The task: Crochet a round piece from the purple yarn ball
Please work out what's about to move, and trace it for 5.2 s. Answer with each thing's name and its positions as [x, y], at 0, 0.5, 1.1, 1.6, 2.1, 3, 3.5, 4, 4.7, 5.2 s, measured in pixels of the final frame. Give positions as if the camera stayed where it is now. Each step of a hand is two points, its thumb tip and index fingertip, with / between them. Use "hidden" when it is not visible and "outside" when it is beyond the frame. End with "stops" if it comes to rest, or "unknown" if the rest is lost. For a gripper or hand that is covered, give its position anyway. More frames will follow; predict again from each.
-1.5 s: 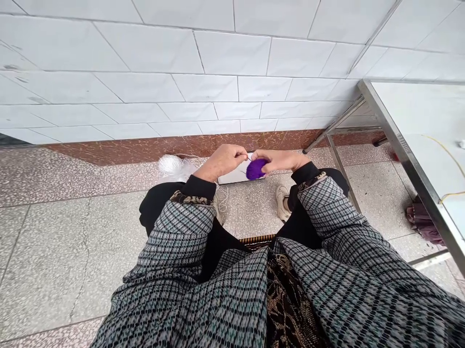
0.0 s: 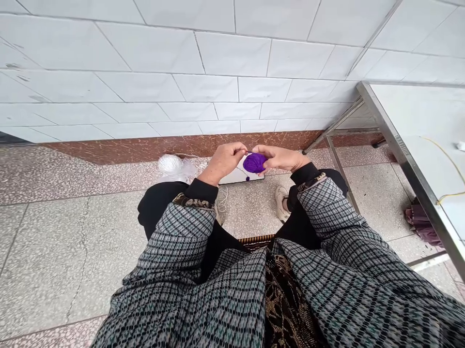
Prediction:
purple yarn ball: [254, 162] [255, 168] [255, 152] [256, 139] [252, 165] [255, 145] [247, 146] [253, 126] [245, 123] [245, 132]
left hand: [245, 153]/[247, 159] [249, 160]/[248, 166] [250, 162]/[251, 168] [251, 160]/[251, 167] [241, 152]/[243, 158] [253, 167]/[251, 173] [244, 170]/[244, 175] [247, 144]/[247, 149] [242, 149]/[241, 154] [234, 142]/[236, 148]
right hand: [259, 171]/[252, 158] [257, 172]/[256, 160] [254, 160]/[259, 150] [252, 143]/[260, 138] [258, 170]/[250, 160] [252, 150]/[257, 142] [248, 151]/[247, 142] [251, 131]/[254, 123] [240, 125]/[247, 122] [245, 139]/[244, 127]

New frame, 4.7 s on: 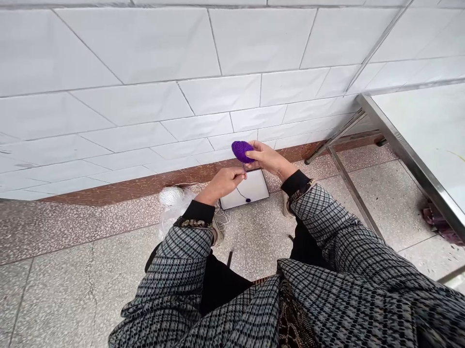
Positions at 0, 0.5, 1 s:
purple yarn ball: [243, 151] [245, 161] [247, 167]
left hand: [243, 176]/[243, 181] [234, 169]/[237, 174] [241, 180]/[241, 187]
right hand: [239, 154]/[245, 148] [245, 169]/[242, 155] [248, 174]/[248, 163]

